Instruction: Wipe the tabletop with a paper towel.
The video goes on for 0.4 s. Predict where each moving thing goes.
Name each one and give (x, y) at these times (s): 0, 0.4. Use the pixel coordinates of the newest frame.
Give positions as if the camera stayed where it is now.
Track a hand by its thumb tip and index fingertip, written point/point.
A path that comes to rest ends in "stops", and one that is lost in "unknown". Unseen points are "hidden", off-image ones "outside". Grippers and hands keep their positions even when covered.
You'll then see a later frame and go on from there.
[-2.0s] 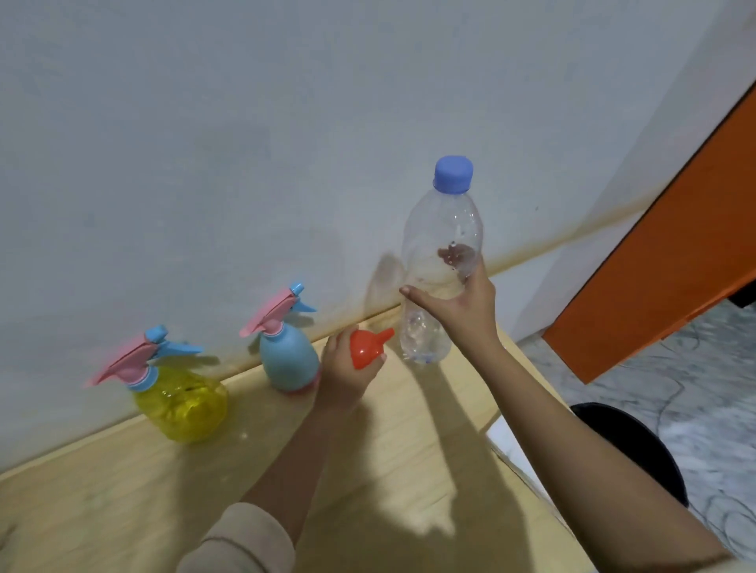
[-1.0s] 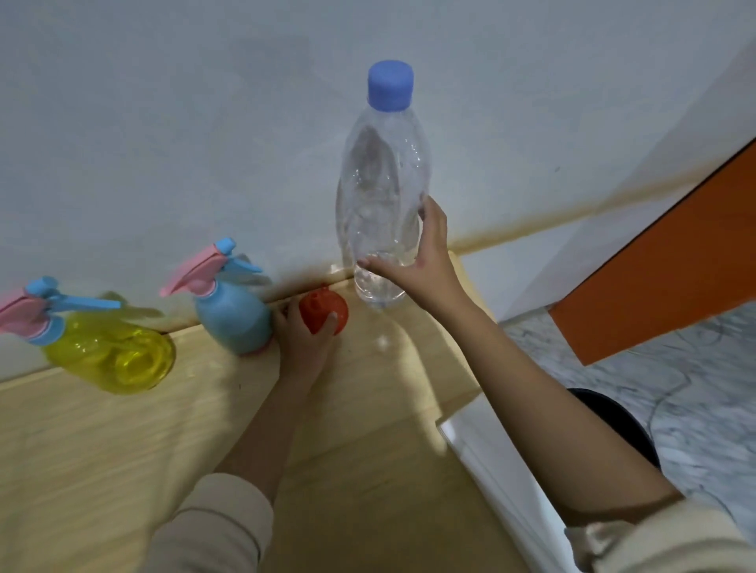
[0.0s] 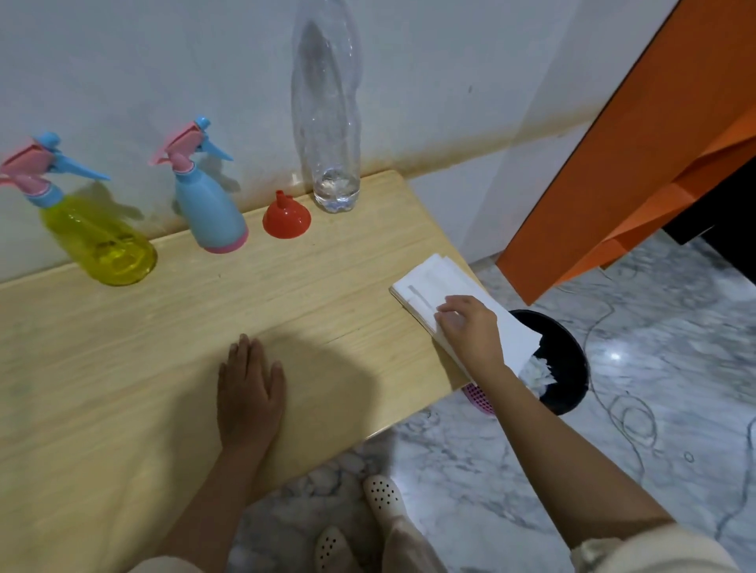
right hand: (443, 316)/(440, 315) (455, 291)/(450, 292)

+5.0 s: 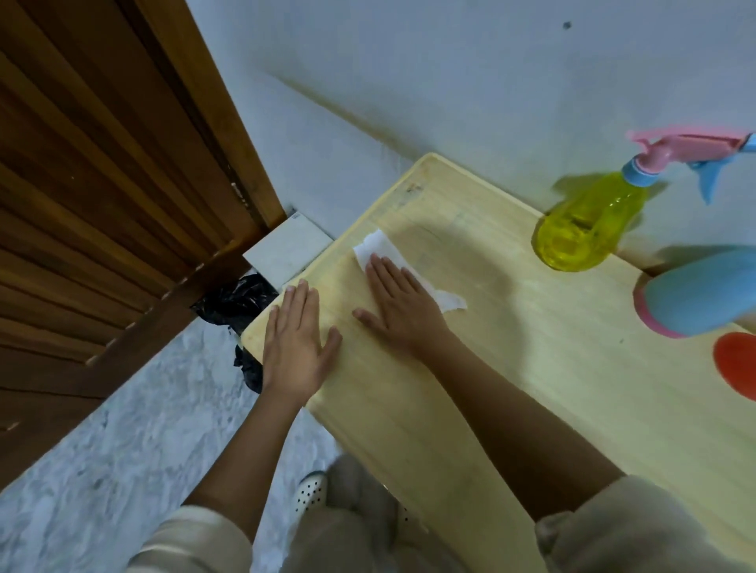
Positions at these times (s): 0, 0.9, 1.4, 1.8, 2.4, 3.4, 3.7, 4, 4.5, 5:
white paper towel sheet: (399, 267) (596, 395) (741, 554) (604, 451) (423, 301) (403, 327) (551, 435) (642, 535) (516, 481) (375, 379)
left hand: (338, 325)/(312, 287) (361, 333)/(364, 287) (365, 337)/(367, 293) (350, 340)/(360, 292) (307, 317)/(323, 280) (330, 354)/(335, 315) (382, 390)/(383, 336) (384, 395)/(385, 339) (294, 373)/(319, 315) (271, 357)/(295, 307)
right hand: (352, 308)/(371, 264) (529, 398)/(585, 385) (656, 516)/(720, 536) (525, 421)/(588, 436) (367, 307)/(411, 291) (355, 356)/(391, 330) (499, 456)/(551, 417) (579, 523)/(643, 520) (439, 437)/(505, 467) (338, 391)/(409, 363)

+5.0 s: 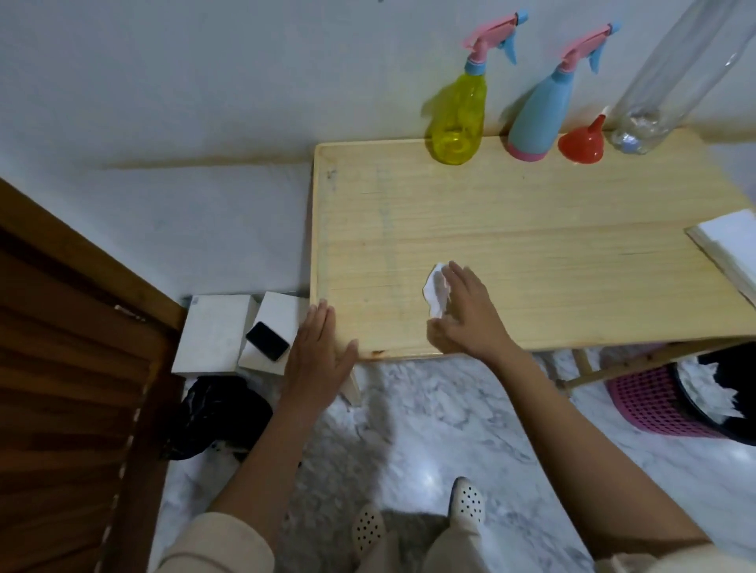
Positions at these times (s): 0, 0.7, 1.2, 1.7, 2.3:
white paper towel sheet: (437, 292) (437, 319) (572, 380) outside outside
left hand: (357, 340)/(329, 307) (356, 341)/(339, 315) (472, 367)/(470, 364) outside outside
right hand: (427, 313)/(443, 270) (432, 332)/(429, 305) (572, 378)/(568, 380) outside outside

